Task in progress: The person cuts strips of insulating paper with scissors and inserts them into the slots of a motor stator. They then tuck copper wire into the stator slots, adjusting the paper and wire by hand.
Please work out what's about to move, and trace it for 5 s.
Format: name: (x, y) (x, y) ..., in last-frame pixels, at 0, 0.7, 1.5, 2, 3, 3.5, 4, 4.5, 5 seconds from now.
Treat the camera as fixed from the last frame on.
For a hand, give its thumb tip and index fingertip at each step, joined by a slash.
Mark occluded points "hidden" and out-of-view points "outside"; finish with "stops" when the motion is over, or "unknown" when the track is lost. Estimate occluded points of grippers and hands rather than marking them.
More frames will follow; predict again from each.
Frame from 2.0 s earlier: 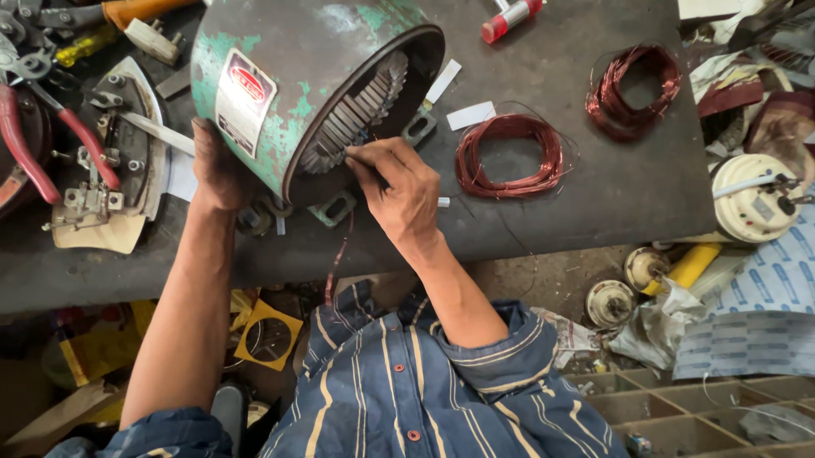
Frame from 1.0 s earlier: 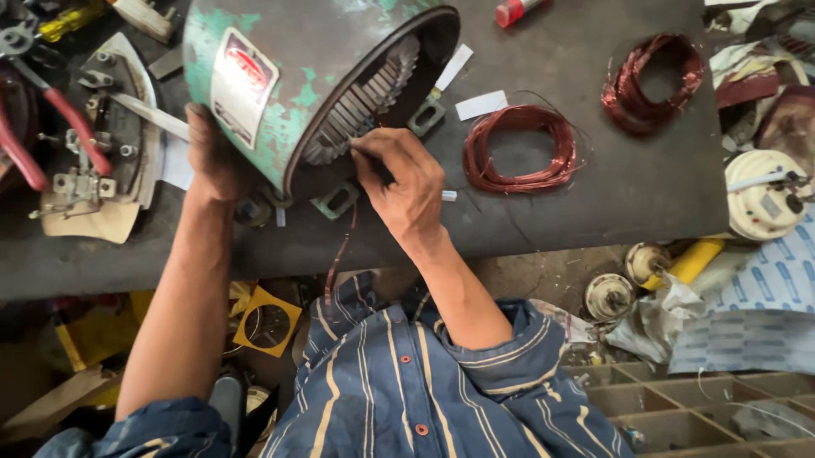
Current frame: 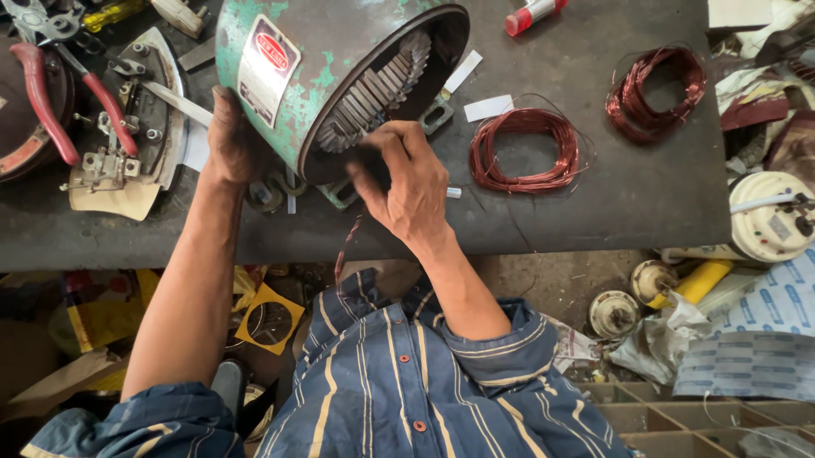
green motor stator housing: (337, 79) (344, 76) (342, 73) (346, 74) (360, 70) stops
left hand: (215, 93)/(276, 65) (206, 82)/(278, 56) (315, 26)/(334, 22) (315, 30)/(337, 27) (331, 23)/(356, 18) (338, 13)/(365, 11) (341, 7)/(370, 5) (338, 6)/(368, 3) (330, 6)/(363, 0)
right hand: (355, 161)/(368, 142) (413, 156)/(412, 147) (367, 146)/(377, 135) (365, 142)/(370, 131) (395, 121)/(396, 109) (389, 143)/(395, 109) (387, 146)/(391, 116) (391, 148)/(383, 130) (391, 143)/(389, 123)

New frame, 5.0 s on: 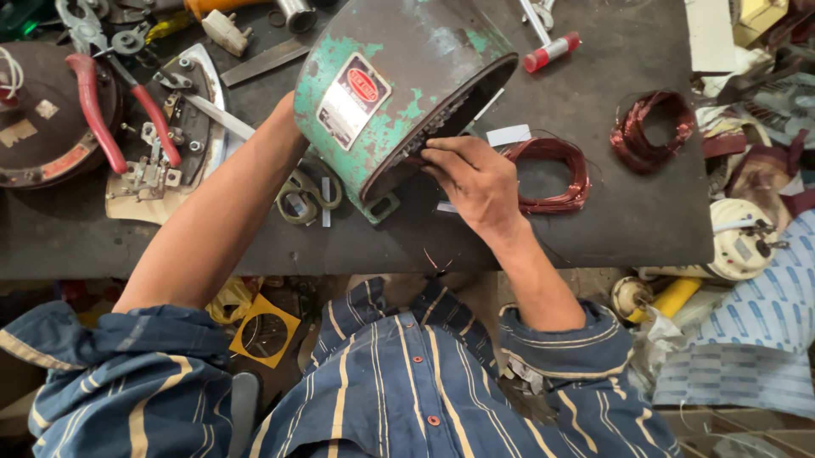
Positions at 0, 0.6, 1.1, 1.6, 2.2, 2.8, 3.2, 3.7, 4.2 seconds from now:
green motor stator housing: (401, 97) (396, 101) (409, 98) (431, 102) (439, 90) (441, 90) (438, 92) (411, 97) (400, 100)
white insulating paper strip: (508, 135) (503, 136) (500, 139) (505, 136) (514, 130) (517, 132) (508, 132) (511, 120) (479, 156)
left hand: (368, 37)/(397, 33) (362, 39)/(387, 34) (386, 54)/(414, 56) (402, 49)/(429, 50) (410, 55)/(432, 40) (405, 62)/(428, 47) (401, 59)/(425, 55) (394, 45)/(437, 52) (378, 53)/(405, 52)
right hand: (426, 166)/(429, 148) (496, 141)/(499, 118) (501, 145)/(510, 122) (497, 142)/(506, 104) (500, 134)/(530, 108) (502, 138)/(532, 114) (501, 142)/(527, 125) (525, 103)/(537, 88) (475, 175)/(493, 151)

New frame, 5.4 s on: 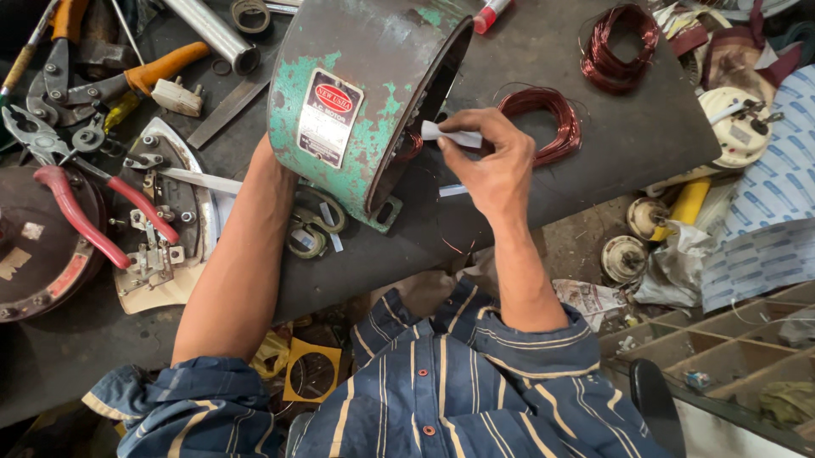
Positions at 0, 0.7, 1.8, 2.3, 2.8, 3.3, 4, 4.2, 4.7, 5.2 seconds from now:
white insulating paper strip: (451, 134) (433, 133) (457, 133) (436, 133) (433, 136) (433, 144) (430, 138) (432, 140) hidden hidden
left hand: (324, 67)/(340, 69) (330, 64)/(347, 63) (337, 65)/(363, 55) (340, 62)/(357, 60) (338, 62)/(358, 60) (336, 68)/(354, 64) (336, 64)/(355, 65) (331, 64)/(354, 63) (337, 69)/(358, 63) (330, 60)/(345, 60)
right hand: (444, 141)/(448, 123) (414, 144)/(422, 126) (442, 134)/(448, 112) (420, 130)/(422, 119) (415, 131)/(421, 124) (413, 134)/(415, 123) (412, 133)/(421, 120) (412, 128)/(422, 121) (409, 131)/(413, 123) (414, 130)/(419, 123)

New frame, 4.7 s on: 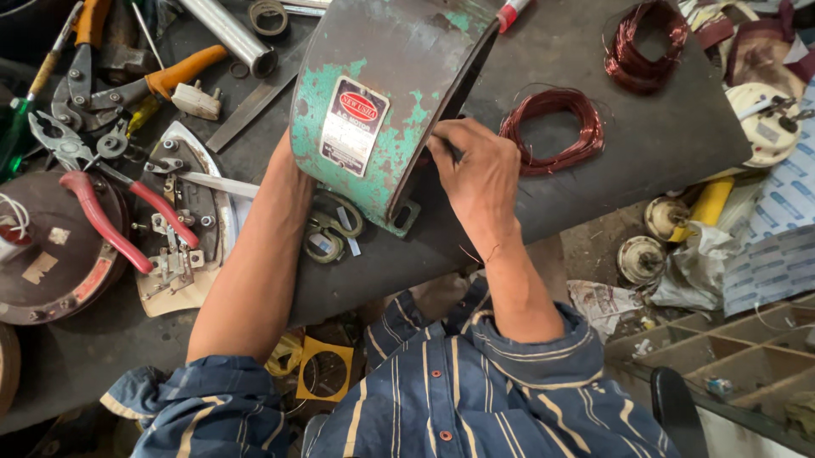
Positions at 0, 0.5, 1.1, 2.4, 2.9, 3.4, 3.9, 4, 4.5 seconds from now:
green motor stator housing: (390, 104) (393, 102) (394, 102) (388, 106) (383, 137) (379, 135) (383, 105) (382, 103) (378, 91)
copper wire stator winding: (425, 155) (427, 153) (428, 151) (426, 154) (433, 156) (436, 150) (440, 161) (441, 161) (452, 169)
left hand: (354, 72)/(376, 65) (348, 62)/(362, 63) (350, 64)/(369, 56) (345, 70)/(360, 73) (347, 96)/(361, 96) (342, 92)/(357, 89) (334, 66)/(349, 57) (332, 63)/(348, 52) (331, 52)/(346, 35)
right hand: (429, 136)/(433, 128) (434, 135)/(439, 128) (435, 133)/(442, 126) (434, 129)/(445, 124) (448, 135)/(453, 131) (451, 136)/(452, 129) (428, 189)/(432, 147) (428, 185)/(432, 147) (433, 180)/(443, 155)

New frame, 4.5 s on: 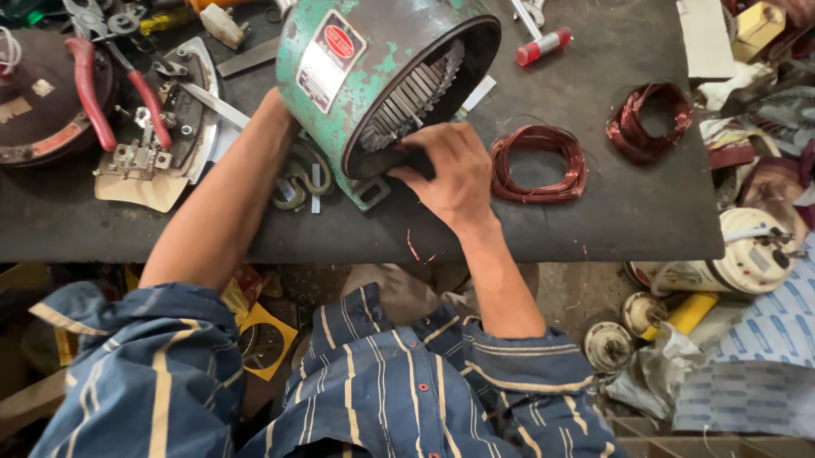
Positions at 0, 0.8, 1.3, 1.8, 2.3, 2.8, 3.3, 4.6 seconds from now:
green motor stator housing: (387, 83) (393, 82) (395, 81) (382, 62) (411, 1) outside (413, 27) (413, 27)
copper wire stator winding: (402, 148) (398, 137) (401, 136) (407, 71) (407, 71) (407, 71) (412, 78) (408, 89)
left hand: (351, 30)/(371, 21) (349, 44)/(371, 32) (357, 93)/(378, 81) (308, 85)/(264, 27) outside (333, 87)/(265, 27) (398, 111)/(390, 36) (400, 123)/(400, 111)
right hand: (398, 169)/(411, 145) (416, 116)/(433, 123) (424, 120)/(439, 125) (534, 19)/(459, 17) (537, 20)/outside outside (424, 101)/(425, 60) (420, 98)/(417, 70)

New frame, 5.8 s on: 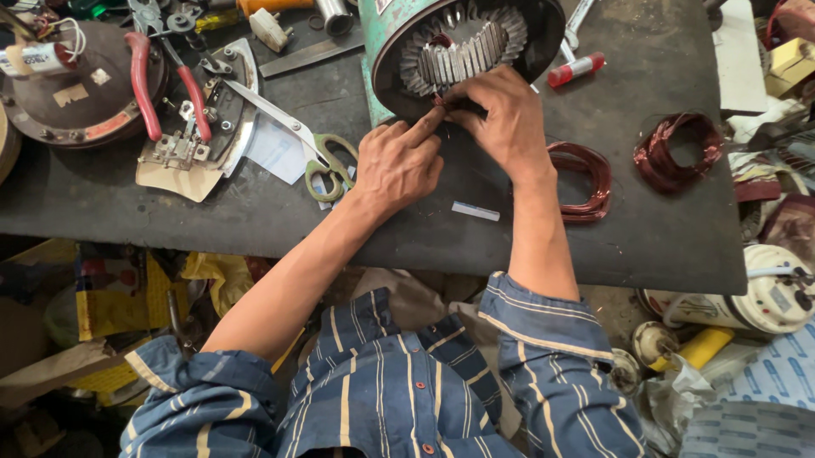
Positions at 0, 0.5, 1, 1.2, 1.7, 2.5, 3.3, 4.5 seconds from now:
right hand: (448, 116)/(453, 96) (445, 112)/(446, 94) (448, 107)/(453, 94) (448, 103)/(453, 90) (449, 87)/(460, 79) (452, 105)/(459, 92) (449, 96)/(460, 91) (456, 112)/(454, 87)

